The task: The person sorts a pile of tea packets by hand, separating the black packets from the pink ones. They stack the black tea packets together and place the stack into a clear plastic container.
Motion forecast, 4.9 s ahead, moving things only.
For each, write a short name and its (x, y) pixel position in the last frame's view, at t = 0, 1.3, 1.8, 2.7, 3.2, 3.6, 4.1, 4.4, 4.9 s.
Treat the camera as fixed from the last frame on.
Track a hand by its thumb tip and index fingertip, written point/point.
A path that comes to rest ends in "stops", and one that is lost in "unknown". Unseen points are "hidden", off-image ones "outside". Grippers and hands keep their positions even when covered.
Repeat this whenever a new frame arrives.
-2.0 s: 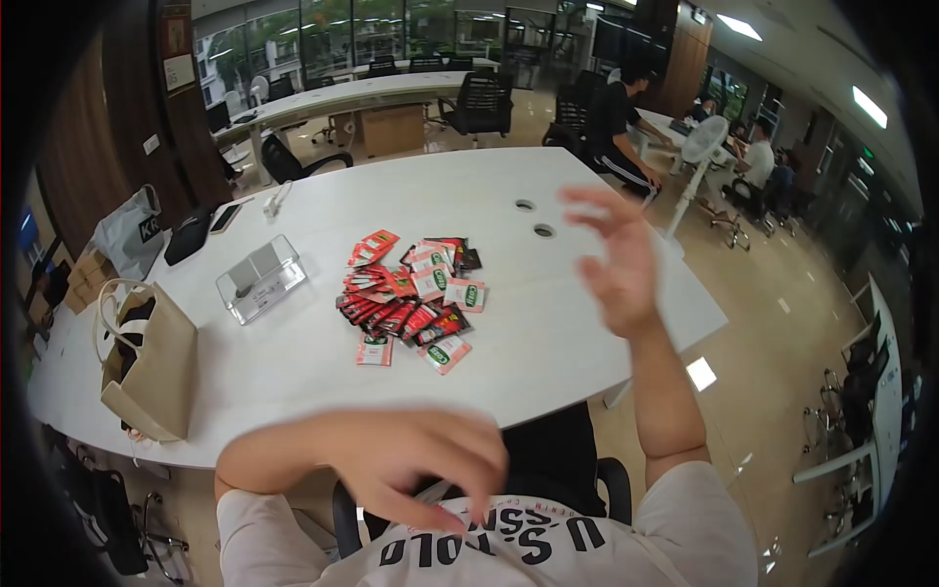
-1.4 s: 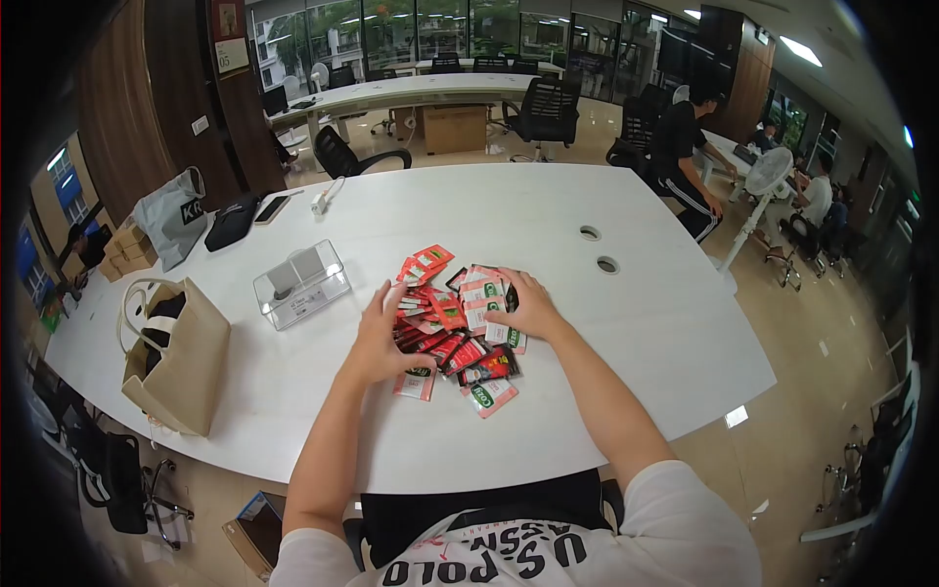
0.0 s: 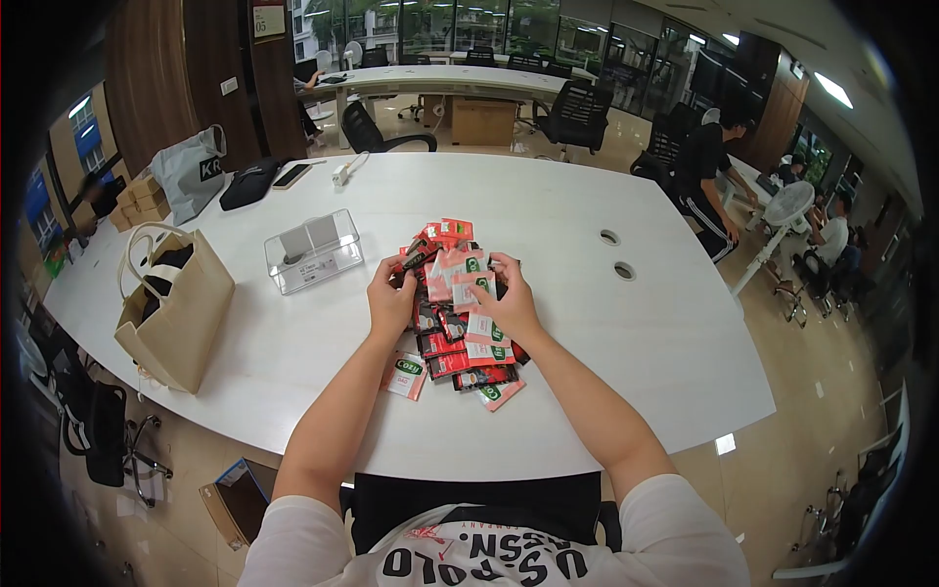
left hand: (411, 273)/(406, 259) (434, 295)/(422, 269) (412, 275)/(396, 253) (406, 257)/(371, 226) (457, 314)/(430, 263) (417, 288)/(395, 264) (433, 259)/(419, 230) (465, 248)/(459, 225) (448, 289)/(446, 261)
right hand: (474, 288)/(492, 258) (492, 300)/(499, 267) (497, 261)/(510, 227) (488, 392)/(470, 314) (489, 374)/(487, 325) (426, 378)/(421, 362) (467, 404)/(480, 323) (472, 384)/(504, 306) (484, 344)/(470, 311)

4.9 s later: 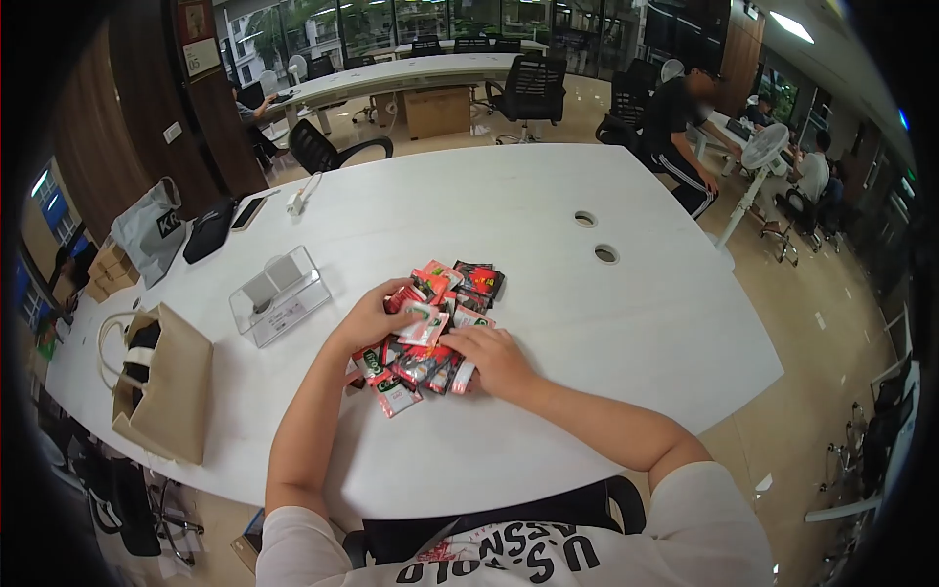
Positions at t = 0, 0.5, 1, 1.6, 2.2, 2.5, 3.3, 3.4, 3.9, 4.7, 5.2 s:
pile of black and pink tea packets: (430, 332) (407, 346) (429, 353) (427, 347) (451, 320) (436, 318) (429, 315) (435, 314) (455, 317) stops
left hand: (418, 318)/(412, 285) (321, 305)/(306, 292) (379, 335)/(363, 300) (428, 433)/(355, 346) (435, 328)/(428, 316) (408, 319)/(400, 309) (378, 304)/(377, 301) (400, 309)/(397, 305) (428, 326)/(411, 301) (431, 332)/(410, 324) (428, 348)/(385, 302)
right hand: (467, 369)/(444, 340) (463, 309)/(439, 284) (456, 368)/(424, 313) (444, 336)/(465, 275) (469, 292)/(478, 268) (476, 284)/(476, 269) (457, 298)/(461, 272) (453, 288)/(449, 272) (467, 285)/(471, 258) (463, 283)/(470, 259) (458, 286)/(464, 265)

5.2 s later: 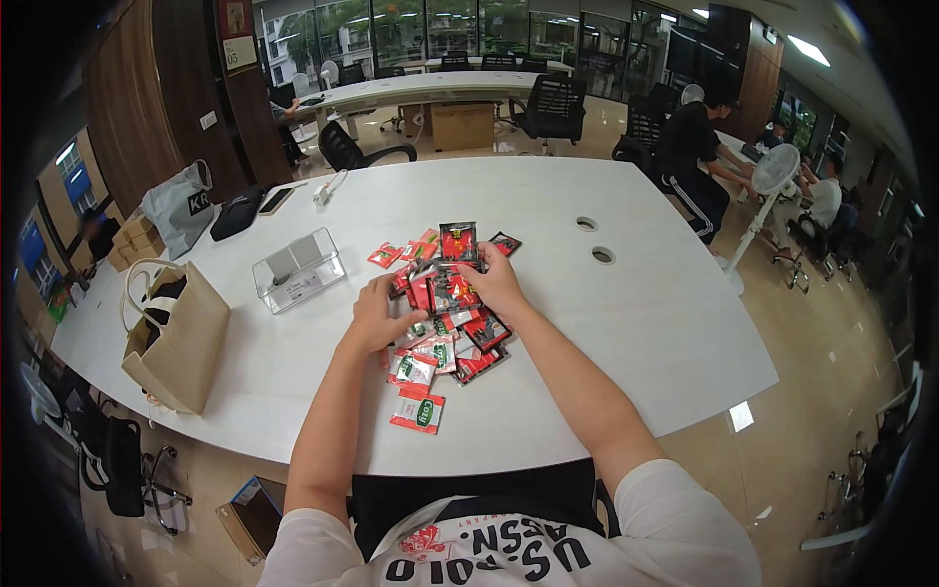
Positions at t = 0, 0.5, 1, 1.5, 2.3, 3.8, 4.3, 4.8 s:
left hand: (427, 318)/(394, 277) (428, 328)/(394, 275) (410, 356)/(384, 297) (417, 372)/(419, 313) (408, 365)/(391, 291) (427, 352)/(414, 291) (386, 334)/(375, 292) (379, 295)/(366, 281)
right hand: (459, 266)/(466, 250) (472, 252)/(480, 244) (453, 273)/(470, 256) (477, 284)/(510, 242) (479, 355)/(472, 286) (442, 307)/(470, 255) (430, 337)/(445, 270) (428, 328)/(443, 267)

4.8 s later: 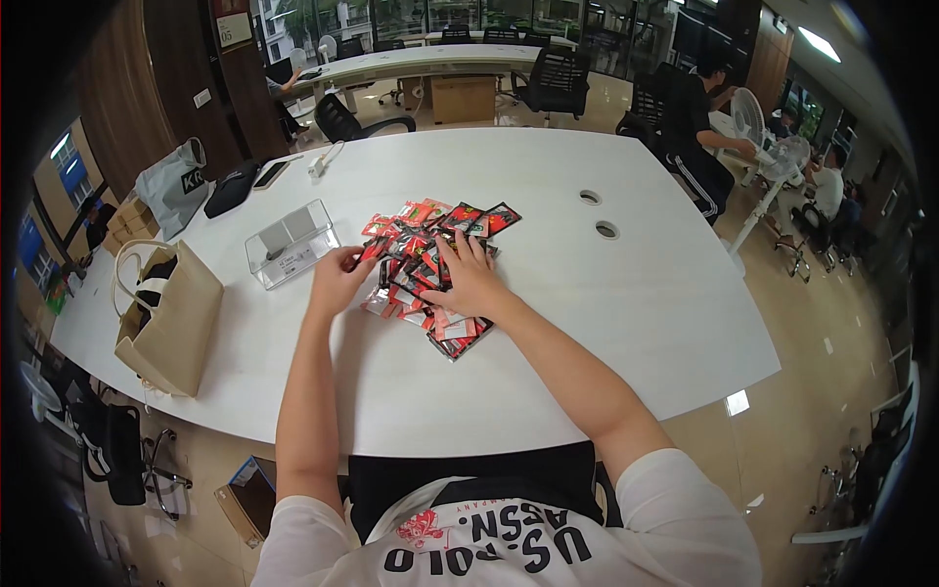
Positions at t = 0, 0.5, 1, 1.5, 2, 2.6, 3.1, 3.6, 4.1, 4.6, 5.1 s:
pile of black and pink tea packets: (433, 271) (438, 268) (430, 266) (435, 259) (440, 253) (442, 251) (442, 253) (447, 257) (448, 253) (435, 250) (434, 267)
left hand: (374, 267)/(360, 253) (419, 290)/(391, 236) (397, 266)/(371, 232) (410, 243)/(406, 225) (428, 252)/(420, 229) (428, 249)/(414, 227) (436, 200)/(407, 196) (478, 215)/(456, 211) (476, 198)/(468, 190) (439, 163)/(442, 173) (443, 239)/(420, 219)
right hand: (425, 301)/(441, 238) (483, 305)/(488, 220) (461, 350)/(437, 251) (440, 338)/(435, 253) (451, 294)/(438, 244) (447, 271)/(469, 212) (481, 209)/(519, 196) (478, 215)/(499, 191) (485, 205)/(509, 188) (492, 196)/(507, 189) (472, 247)/(481, 221)

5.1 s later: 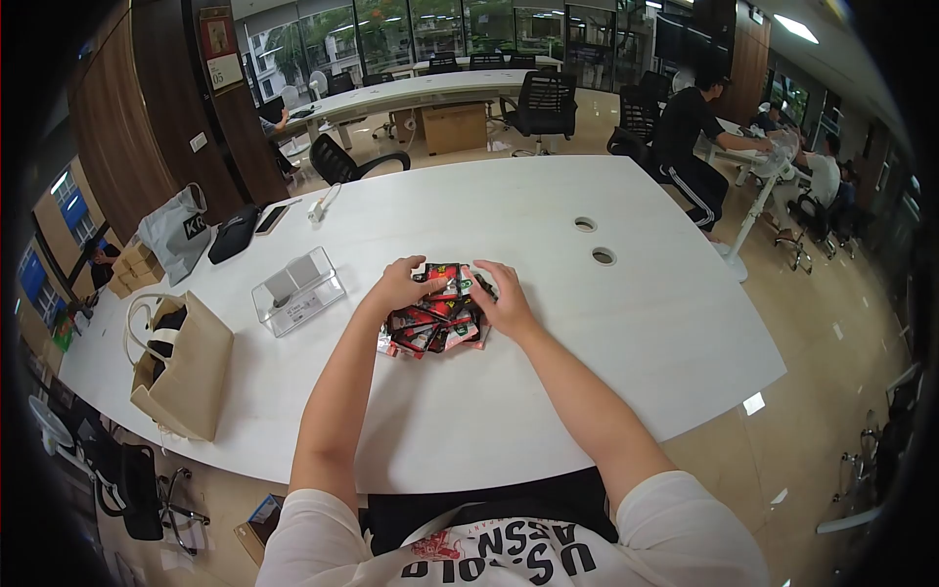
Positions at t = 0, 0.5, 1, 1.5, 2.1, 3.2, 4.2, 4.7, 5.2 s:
left hand: (443, 282)/(420, 262) (298, 312)/(280, 297) (296, 319)/(286, 309) (288, 322)/(282, 314) (287, 317)/(281, 312) (289, 324)/(282, 312) (286, 319)/(281, 311) (283, 312)/(282, 310) (284, 311)/(282, 310)
right hand: (472, 289)/(479, 262) (485, 294)/(496, 275) unknown

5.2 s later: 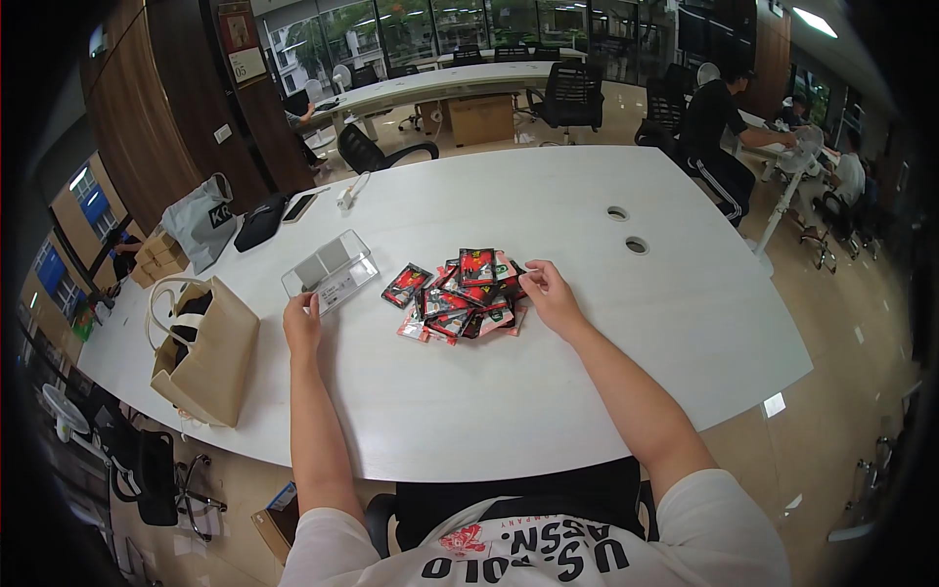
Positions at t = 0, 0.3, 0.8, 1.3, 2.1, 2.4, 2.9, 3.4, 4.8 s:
left hand: (314, 296)/(311, 295) (315, 296)/(312, 296) (314, 297)/(313, 294) (311, 299)/(313, 294) (377, 294)/(367, 270) (406, 311)/(398, 293) (394, 293)/(386, 293) (398, 304)/(393, 302) (391, 305)/(384, 305)

